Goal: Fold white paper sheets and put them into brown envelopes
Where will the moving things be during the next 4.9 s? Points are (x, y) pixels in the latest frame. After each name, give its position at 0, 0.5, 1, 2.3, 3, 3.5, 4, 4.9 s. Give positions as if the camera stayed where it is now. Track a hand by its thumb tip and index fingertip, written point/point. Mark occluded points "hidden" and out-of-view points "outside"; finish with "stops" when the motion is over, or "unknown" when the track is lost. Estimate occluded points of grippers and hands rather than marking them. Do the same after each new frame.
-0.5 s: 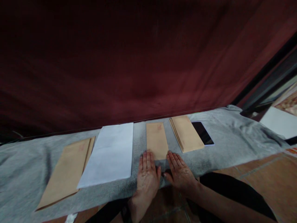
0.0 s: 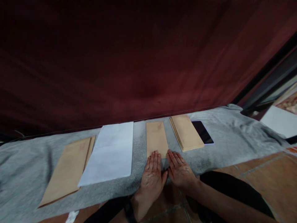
left hand: (163, 171)/(161, 155) (158, 171)/(157, 156) (154, 163)/(153, 153) (166, 152)/(166, 142) (164, 141)/(163, 132) (160, 134)/(158, 127) (159, 136)/(155, 128) (162, 150)/(157, 138)
right hand: (168, 168)/(167, 156) (165, 171)/(160, 158) (162, 170)/(162, 156) stops

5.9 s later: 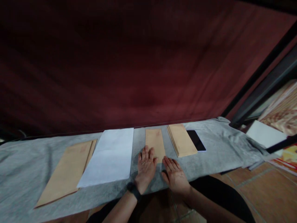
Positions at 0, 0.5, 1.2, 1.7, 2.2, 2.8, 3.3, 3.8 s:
brown envelope: (155, 144) (155, 145) (155, 145) (155, 144) (155, 145) (164, 133) (156, 141) (157, 143)
left hand: (154, 159)/(153, 150) (149, 163)/(149, 150) (149, 161)/(143, 145) (149, 162)/(145, 147) unknown
right hand: (165, 171)/(163, 161) (166, 167)/(162, 164) (163, 159)/(161, 158) (153, 175)/(151, 161) (158, 172)/(158, 157) (168, 146)/(166, 147) unknown

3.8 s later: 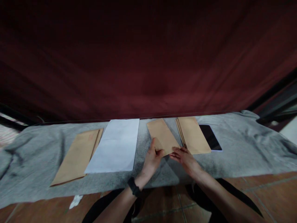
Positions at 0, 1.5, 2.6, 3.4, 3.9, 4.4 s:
brown envelope: (163, 136) (179, 125) (191, 134) (190, 131) (190, 133) (193, 134)
left hand: (163, 151)/(156, 139) (158, 157)/(169, 143) (174, 146)/(174, 140) (191, 137)/(188, 132) (179, 142)/(174, 132) (131, 163)/(123, 157)
right hand: (173, 149)/(174, 150) (189, 141)/(190, 143) (208, 143)/(208, 140) (198, 138)/(198, 138) (197, 139)/(195, 131) (168, 153)/(162, 151)

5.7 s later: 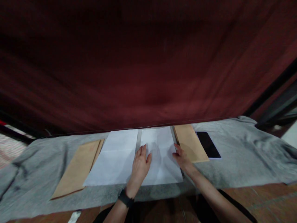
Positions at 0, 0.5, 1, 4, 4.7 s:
white paper sheet: (158, 154) (158, 152) (152, 153) (155, 154) (156, 153)
stack of brown envelopes: (78, 168) (78, 168) (78, 168) (89, 165) (90, 164)
left hand: (149, 154)/(147, 146) (149, 160)/(148, 154) (144, 154)/(142, 148) (77, 168)/(74, 168) (160, 161)/(157, 150)
right hand: (174, 154)/(172, 144) (173, 154)/(169, 146) (167, 160)/(163, 147) (164, 163)/(161, 154) (162, 167)/(159, 156)

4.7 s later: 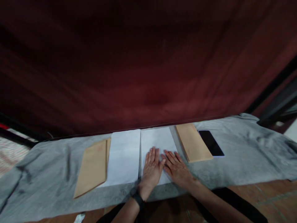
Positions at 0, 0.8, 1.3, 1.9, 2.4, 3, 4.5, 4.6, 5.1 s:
left hand: (164, 161)/(160, 149) (156, 161)/(152, 149) (163, 151)/(160, 142) (157, 144)/(156, 136) (153, 141)/(153, 134) (149, 140)/(146, 134) (157, 173)/(157, 158) (160, 178)/(161, 162) (162, 184)/(157, 165)
right hand: (165, 167)/(162, 156) (172, 167)/(170, 153) (166, 166)/(163, 155) (166, 154)/(165, 144) (154, 138)/(153, 133) (161, 135)/(166, 129) (166, 171)/(164, 157) (165, 176)/(161, 161) (170, 180)/(167, 164)

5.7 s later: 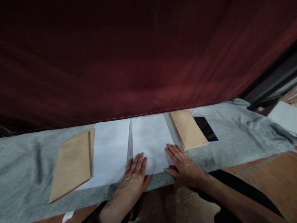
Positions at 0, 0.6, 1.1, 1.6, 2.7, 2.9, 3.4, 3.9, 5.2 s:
left hand: (145, 174)/(147, 159) (143, 167)/(145, 172) (137, 161)/(133, 167) (136, 155)/(132, 162) (132, 147)/(132, 149) (132, 145)/(132, 146) (132, 141)/(131, 142) (133, 140)/(131, 140) (157, 143)/(152, 133)
right hand: (169, 169)/(165, 151) (175, 164)/(166, 160) (172, 152)/(169, 154) (172, 150)/(171, 148) (167, 140)/(168, 130) (167, 138)/(168, 129) (165, 134)/(166, 126) (165, 133)/(165, 125) (155, 143)/(152, 134)

